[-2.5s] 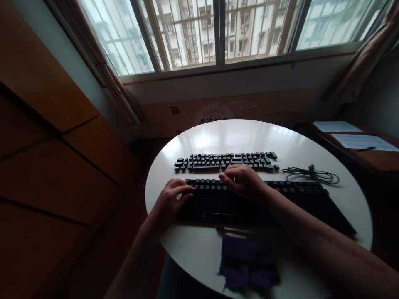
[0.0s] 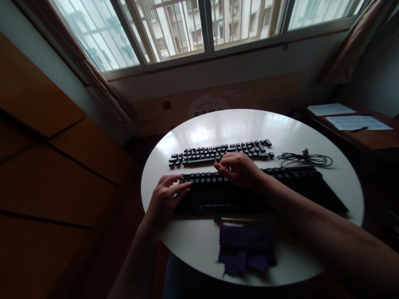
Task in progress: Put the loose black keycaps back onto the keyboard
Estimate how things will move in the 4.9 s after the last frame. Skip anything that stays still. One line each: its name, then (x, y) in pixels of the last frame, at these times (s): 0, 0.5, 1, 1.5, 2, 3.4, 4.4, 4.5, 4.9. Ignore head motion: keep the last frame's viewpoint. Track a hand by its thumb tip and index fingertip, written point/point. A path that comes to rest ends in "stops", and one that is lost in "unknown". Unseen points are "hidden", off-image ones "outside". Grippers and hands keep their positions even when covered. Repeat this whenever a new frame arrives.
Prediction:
black keycap: hidden hidden hidden hidden hidden (183, 152) (182, 148) (185, 153) (196, 173)
left hand: (187, 188)/(191, 184) (187, 192)/(192, 184) (179, 181)/(181, 170) (176, 148)/(177, 146) (180, 148)/(182, 146) (183, 148)/(183, 149) (183, 149)/(183, 149) (187, 154)/(187, 154) (194, 174)/(197, 176)

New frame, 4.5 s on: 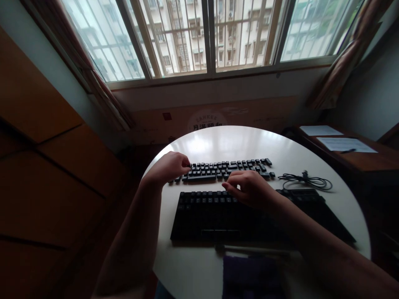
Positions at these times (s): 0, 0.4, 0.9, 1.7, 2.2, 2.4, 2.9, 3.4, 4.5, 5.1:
black keycap: (188, 169) (199, 192) (192, 208) hidden hidden hidden hidden (193, 206) stops
left hand: (190, 170)/(190, 170) (198, 193)/(200, 195) (191, 210)/(194, 204) (196, 214)/(199, 202) (202, 227)/(197, 201) (189, 216)/(184, 191) (196, 209)/(189, 184) (188, 160)/(190, 159) stops
right hand: (225, 186)/(233, 194) (226, 183)/(235, 191) (228, 183)/(239, 192) (228, 182)/(240, 190) (229, 180)/(237, 189) (229, 181)/(237, 190) (228, 182)/(240, 190) (228, 179)/(238, 188) (227, 180)/(241, 188) (229, 180)/(243, 189)

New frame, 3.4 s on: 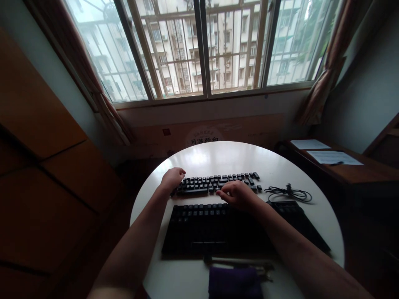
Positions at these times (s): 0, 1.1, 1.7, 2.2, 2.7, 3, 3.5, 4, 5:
black keycap: hidden (185, 177) (185, 177) (188, 178) (194, 209) (194, 217) stops
left hand: (184, 175)/(186, 174) (184, 174)/(184, 174) (185, 176)/(184, 174) (189, 178)/(188, 177) (189, 213)/(188, 212) (188, 218)/(188, 219) (190, 218)/(189, 220) stops

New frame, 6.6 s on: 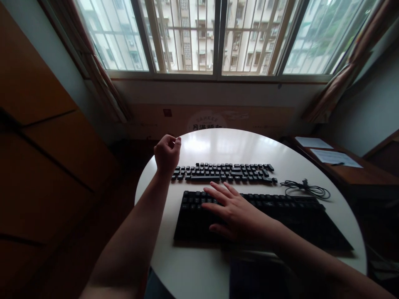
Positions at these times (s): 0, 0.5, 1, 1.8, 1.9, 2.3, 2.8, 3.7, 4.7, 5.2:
black keycap: (198, 164) (198, 164) (197, 163) (197, 169) (201, 177) (216, 199) (212, 207) stops
left hand: (178, 139)/(176, 145) (168, 141)/(169, 148) (170, 143)/(170, 149) (172, 143)/(173, 150) (173, 143)/(173, 150) (174, 144)/(173, 150) (174, 144)/(173, 150) (174, 144)/(173, 150) (168, 142)/(168, 149) (166, 144)/(167, 150)
right hand: (211, 229)/(201, 208) (202, 194)/(198, 192) (197, 162)/(196, 163) (196, 173)/(192, 169) (201, 183)/(195, 178) (217, 205)/(213, 199) (215, 210)/(212, 206) (212, 216)/(209, 213) (218, 215)/(214, 215) (202, 161)/(198, 161)

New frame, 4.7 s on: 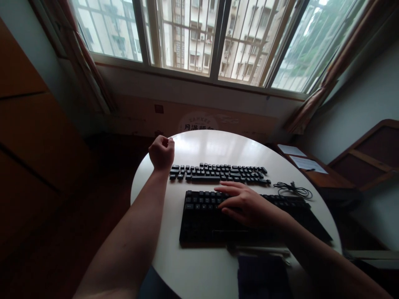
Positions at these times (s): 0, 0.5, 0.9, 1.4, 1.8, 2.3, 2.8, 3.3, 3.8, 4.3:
black keycap: (202, 165) (202, 165) (202, 164) (201, 160) (224, 201) (222, 204) stops
right hand: (225, 214)/(220, 214) (203, 160)/(200, 160) (201, 165)/(201, 163) (202, 162)/(200, 162) (229, 207)/(223, 203) (226, 209)/(223, 210) (227, 208)/(227, 213) (227, 209)/(228, 215) (227, 207)/(223, 209) (225, 208)/(221, 207)

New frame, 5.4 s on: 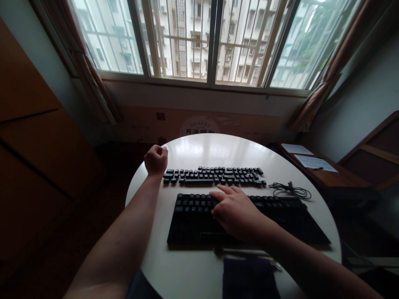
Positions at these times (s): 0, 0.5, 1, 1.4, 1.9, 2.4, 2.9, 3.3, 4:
black keycap: (200, 169) (200, 169) (200, 169) (200, 169) (199, 167) (205, 165) (220, 202) (217, 207) (217, 207)
left hand: (165, 149)/(164, 154) (164, 147)/(164, 153) (164, 147)/(164, 153) (164, 147)/(164, 153) (166, 147)/(165, 153) (165, 147)/(165, 153) (167, 148)/(166, 154) (166, 148)/(165, 154) (156, 154)/(156, 158)
right hand: (216, 215)/(216, 221) (223, 208)/(212, 215) (210, 171)/(205, 172) (202, 165)/(200, 165) (200, 169)/(198, 167) (206, 166)/(203, 166) (224, 206)/(221, 204) (223, 210)/(216, 213) (226, 210)/(220, 214)

